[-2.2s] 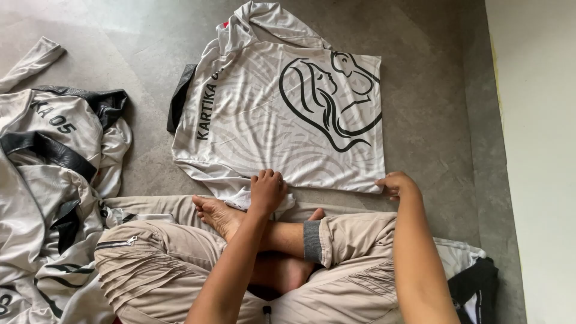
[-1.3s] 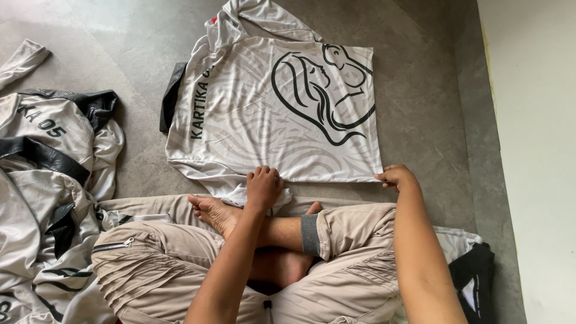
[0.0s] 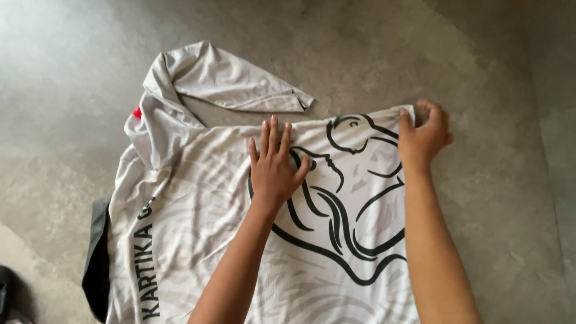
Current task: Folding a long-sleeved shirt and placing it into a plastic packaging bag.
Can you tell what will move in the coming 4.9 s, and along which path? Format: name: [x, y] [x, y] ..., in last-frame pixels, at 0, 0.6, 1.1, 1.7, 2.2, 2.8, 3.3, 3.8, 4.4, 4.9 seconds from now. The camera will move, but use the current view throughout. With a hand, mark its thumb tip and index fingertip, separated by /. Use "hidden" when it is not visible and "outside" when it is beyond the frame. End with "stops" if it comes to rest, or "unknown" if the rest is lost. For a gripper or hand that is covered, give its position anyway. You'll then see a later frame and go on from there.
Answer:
white long-sleeved shirt with black print: [261, 225] [252, 226] [253, 229] [253, 252] [236, 305] [256, 252] [239, 248] [211, 241] [224, 276] [235, 272]
left hand: [307, 158]/[289, 123] [196, 142]/[174, 119] [235, 208]/[222, 183] outside outside outside/[141, 317] [176, 308]/[171, 299] [172, 303]/[160, 292] outside outside
right hand: [402, 112]/[418, 103] [364, 131]/[387, 116] [357, 139]/[386, 117] outside outside [258, 309]/[257, 284] [147, 226]/[151, 203] [102, 226]/[107, 206] outside outside

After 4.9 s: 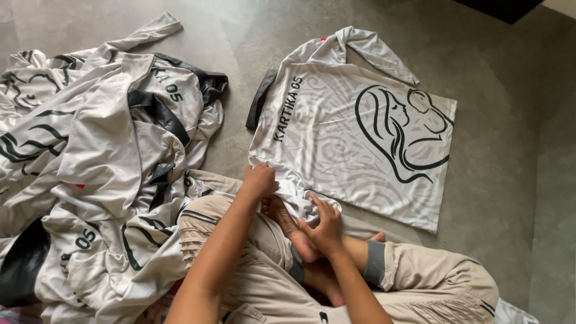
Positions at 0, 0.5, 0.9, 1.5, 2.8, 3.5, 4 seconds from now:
left hand: [275, 184]/[270, 181] [276, 183]/[267, 175] [273, 179]/[273, 170] [271, 178]/[272, 168] [266, 167]/[261, 168] [344, 208]/[345, 197] [341, 208]/[338, 203]
right hand: [296, 221]/[308, 193] [300, 237]/[303, 212] [330, 238]/[331, 225] [361, 171]/[357, 166] [321, 202]/[324, 184] [443, 223]/[454, 223] [435, 233]/[438, 234]

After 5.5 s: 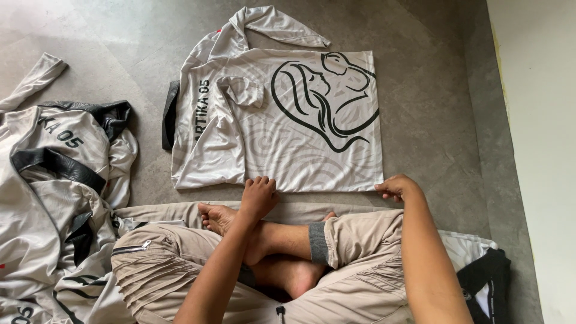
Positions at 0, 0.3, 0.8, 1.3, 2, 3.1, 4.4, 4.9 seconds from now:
left hand: [273, 194]/[270, 191] [273, 195]/[270, 191] [273, 196]/[270, 191] [273, 195]/[270, 192] [274, 196]/[271, 192] [289, 175]/[286, 173] [326, 79]/[313, 58] [311, 65]/[304, 47]
right hand: [378, 189]/[388, 185] [379, 193]/[388, 186] [379, 192]/[388, 187] [380, 193]/[388, 187] [382, 190]/[391, 186] [392, 175]/[397, 174] [340, 72]/[347, 55] [350, 68]/[365, 59]

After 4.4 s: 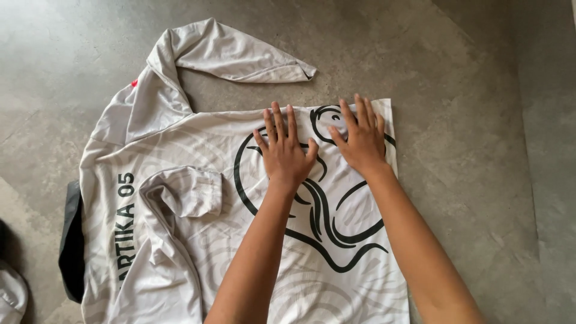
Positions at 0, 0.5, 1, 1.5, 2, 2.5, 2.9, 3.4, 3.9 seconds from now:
white long-sleeved shirt with black print: [241, 212] [238, 208] [247, 207] [240, 216] [240, 216] [242, 216] [240, 212] [229, 222] [237, 209]
left hand: [311, 142]/[288, 107] [286, 121]/[272, 92] [261, 119]/[237, 90] [297, 167]/[287, 130] [159, 295]/[155, 286] [197, 294]/[159, 272] [204, 290]/[161, 264] stops
right hand: [332, 128]/[342, 100] [348, 122]/[369, 102] [344, 122]/[370, 102] [341, 157]/[359, 131] [233, 249]/[234, 229] [184, 194]/[198, 184] [179, 162]/[180, 161] [195, 137]/[194, 129] [249, 127]/[259, 119]

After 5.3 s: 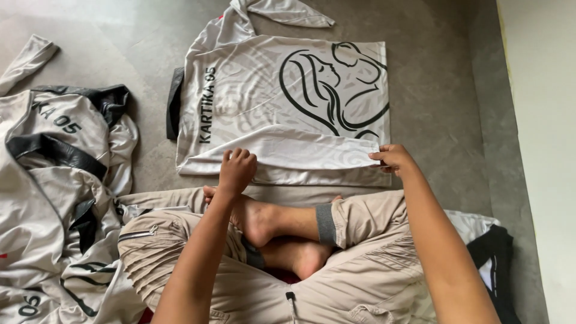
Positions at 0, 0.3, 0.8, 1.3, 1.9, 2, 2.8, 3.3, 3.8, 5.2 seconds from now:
left hand: [253, 163]/[251, 161] [284, 173]/[283, 160] [287, 176]/[290, 171] [286, 174]/[286, 172] [294, 180]/[292, 181] [296, 183]/[294, 183] [299, 190]/[294, 181] [322, 182]/[322, 178] [329, 189]/[326, 185] [315, 185]/[315, 181]
right hand: [370, 156]/[375, 153] [377, 163]/[382, 158] [377, 169]/[381, 167] [378, 170]/[381, 169] [386, 171]/[388, 174] [386, 172]/[391, 175] [347, 173]/[355, 175] [380, 183]/[385, 182] [382, 182]/[384, 183] [357, 186]/[355, 176]

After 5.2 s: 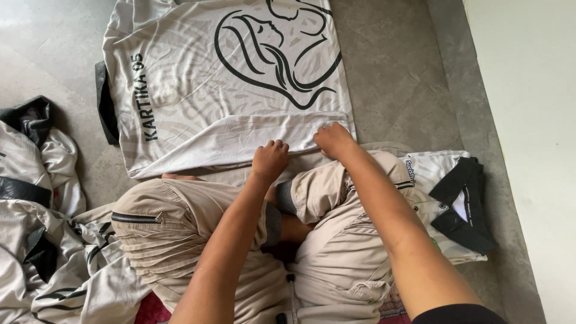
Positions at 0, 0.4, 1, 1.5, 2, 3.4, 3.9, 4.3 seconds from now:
white long-sleeved shirt with black print: [230, 76] [232, 81] [231, 82] [228, 81] [228, 81] [221, 50] [228, 64] [267, 82]
left hand: [280, 156]/[280, 151] [280, 156]/[280, 150] [280, 156]/[278, 150] [236, 169]/[233, 158] [224, 162]/[218, 156] [208, 96]/[203, 95] [178, 111]/[171, 107] [201, 161]/[191, 156]
right hand: [325, 148]/[322, 137] [319, 149]/[316, 138] [316, 148]/[315, 141] [327, 137]/[327, 142] [344, 136]/[344, 141] [322, 66]/[325, 44] [307, 114]/[305, 110] [331, 120]/[326, 108]

